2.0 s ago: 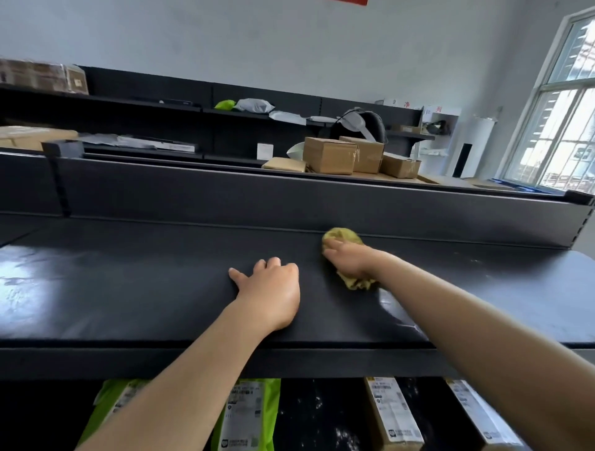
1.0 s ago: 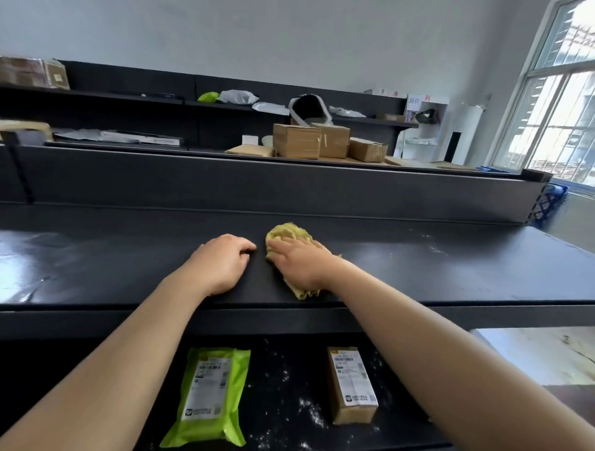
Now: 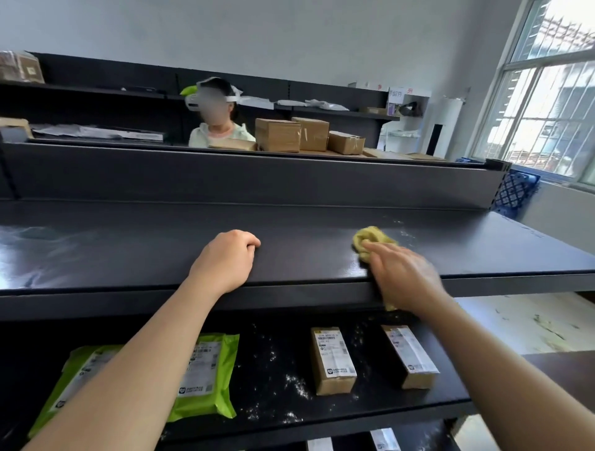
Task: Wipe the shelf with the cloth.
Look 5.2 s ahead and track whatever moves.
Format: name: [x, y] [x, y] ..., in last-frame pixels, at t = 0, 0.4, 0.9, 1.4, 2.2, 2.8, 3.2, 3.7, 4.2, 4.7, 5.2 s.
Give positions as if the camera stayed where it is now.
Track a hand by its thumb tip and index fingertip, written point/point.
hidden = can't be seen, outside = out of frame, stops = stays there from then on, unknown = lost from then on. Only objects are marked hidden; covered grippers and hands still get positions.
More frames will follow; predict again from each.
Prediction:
yellow-green cloth: [376, 253] [343, 259] [395, 240] [407, 220] [453, 223] [454, 244] [449, 257] [534, 256] [500, 230] [449, 221] [482, 219]
left hand: [248, 241]/[261, 242] [263, 242]/[275, 245] [353, 241]/[351, 243] [366, 237]/[365, 241] [390, 238]/[376, 235] [393, 239]/[384, 237] [394, 237]/[394, 238] [443, 244]/[441, 248] [468, 235]/[463, 238] [473, 235]/[464, 231] [471, 232]/[464, 230]
right hand: [372, 252]/[361, 243] [330, 251]/[320, 241] [381, 239]/[371, 230] [400, 218]/[396, 208] [440, 219]/[437, 224] [448, 240]/[437, 232] [442, 250]/[427, 246] [523, 247]/[509, 240] [494, 227]/[483, 219] [447, 220]/[433, 213] [473, 216]/[476, 214]

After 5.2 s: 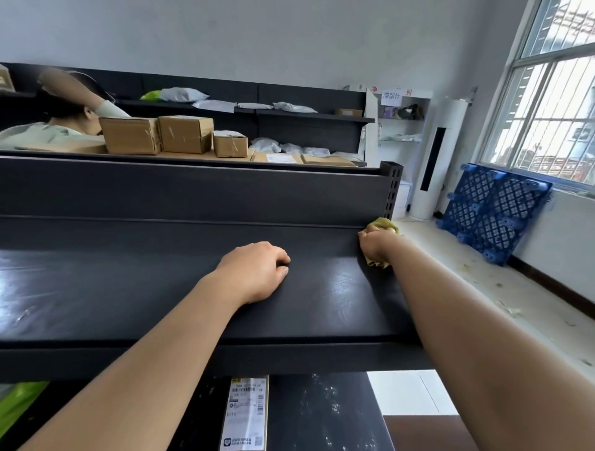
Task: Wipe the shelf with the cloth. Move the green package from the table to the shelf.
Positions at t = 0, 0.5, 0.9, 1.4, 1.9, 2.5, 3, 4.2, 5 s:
yellow-green cloth: [380, 238] [413, 279] [438, 314] [363, 316] [434, 317] [431, 326] [443, 336] stops
left hand: [285, 262]/[291, 258] [279, 266]/[286, 267] [264, 282]/[269, 284] [249, 297]/[255, 299] [260, 304]/[276, 303] [378, 369]/[389, 361] outside outside outside
right hand: [359, 234]/[377, 232] [408, 263]/[410, 260] [428, 296]/[434, 295] [320, 304]/[335, 295] [407, 300]/[407, 291] [470, 371]/[481, 334] outside outside outside

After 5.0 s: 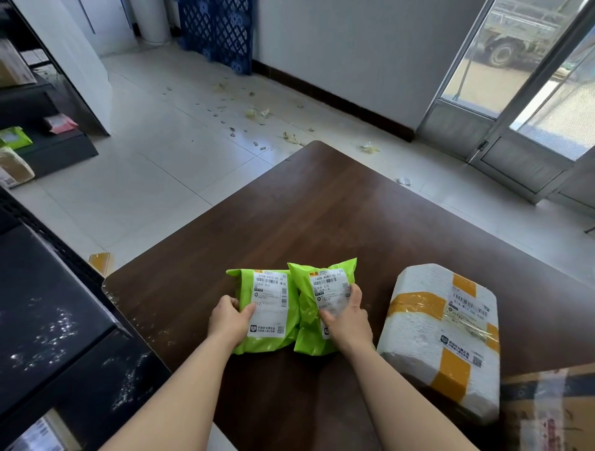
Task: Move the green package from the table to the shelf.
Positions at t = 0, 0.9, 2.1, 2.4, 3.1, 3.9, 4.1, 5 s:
flat green package: [265, 310] [164, 347] hidden hidden hidden hidden hidden hidden
puffy green package: [324, 305] [249, 306] hidden hidden hidden hidden hidden hidden
left hand: [253, 302]/[238, 306] [146, 341]/[126, 296] unknown
right hand: [320, 308]/[352, 285] [241, 307]/[284, 262] unknown

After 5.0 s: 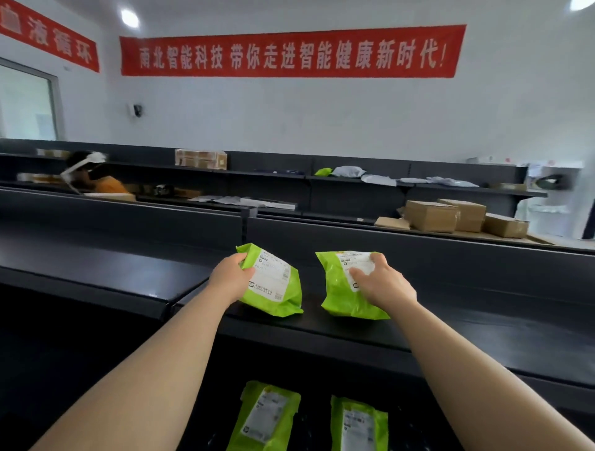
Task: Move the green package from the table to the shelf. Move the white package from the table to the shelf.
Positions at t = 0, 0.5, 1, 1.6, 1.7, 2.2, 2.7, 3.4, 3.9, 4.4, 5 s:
puffy green package: [352, 284] [353, 287] [365, 290] [386, 298] [386, 297] [380, 292] stops
left hand: [250, 266]/[249, 255] [255, 268]/[251, 255] [292, 296]/[278, 268] [293, 298]/[280, 270] [293, 297]/[279, 269] [299, 285]/[292, 271] [412, 352]/[409, 359] unknown
right hand: [354, 265]/[372, 255] [343, 267]/[370, 253] [352, 298]/[364, 272] [354, 303]/[372, 277] [354, 299]/[373, 275] [371, 292]/[387, 277] [469, 390]/[466, 391] unknown

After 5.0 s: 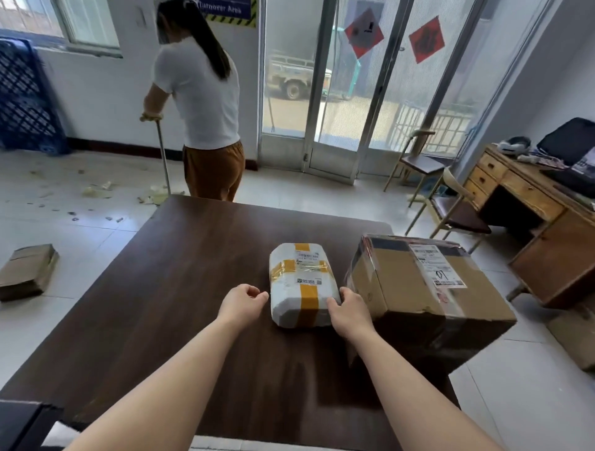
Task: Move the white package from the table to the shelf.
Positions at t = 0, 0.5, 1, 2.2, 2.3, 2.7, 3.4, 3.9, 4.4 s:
white package with orange tape: [303, 284] [301, 282] [297, 292] [229, 285] [222, 303] [152, 425] hidden hidden hidden
left hand: [267, 291]/[259, 292] [284, 278]/[272, 275] [277, 294]/[267, 294] [202, 297]/[168, 286] [198, 318]/[154, 308] outside unknown
right hand: [327, 294]/[334, 287] [320, 280]/[329, 269] [310, 288]/[328, 281] [265, 270]/[271, 244] [261, 281]/[265, 252] [206, 384]/[206, 318] unknown

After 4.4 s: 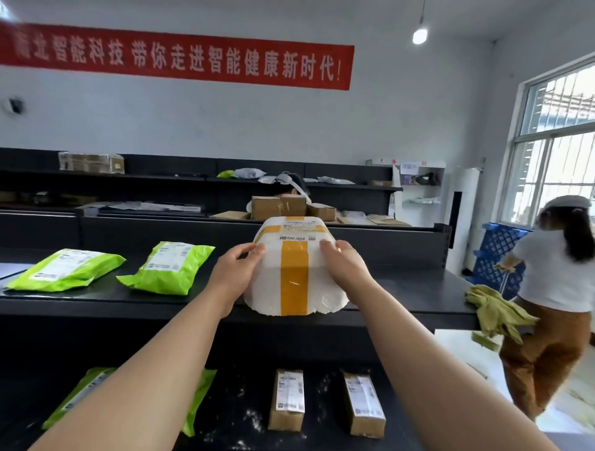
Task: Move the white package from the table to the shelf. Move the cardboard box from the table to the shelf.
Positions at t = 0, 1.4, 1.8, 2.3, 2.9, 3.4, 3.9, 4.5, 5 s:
white package with orange tape: [295, 265] [283, 270] [283, 270] hidden hidden hidden hidden hidden hidden
left hand: [262, 240]/[257, 241] [303, 308]/[307, 313] outside outside unknown
right hand: [326, 240]/[329, 244] [346, 305]/[357, 297] outside outside unknown

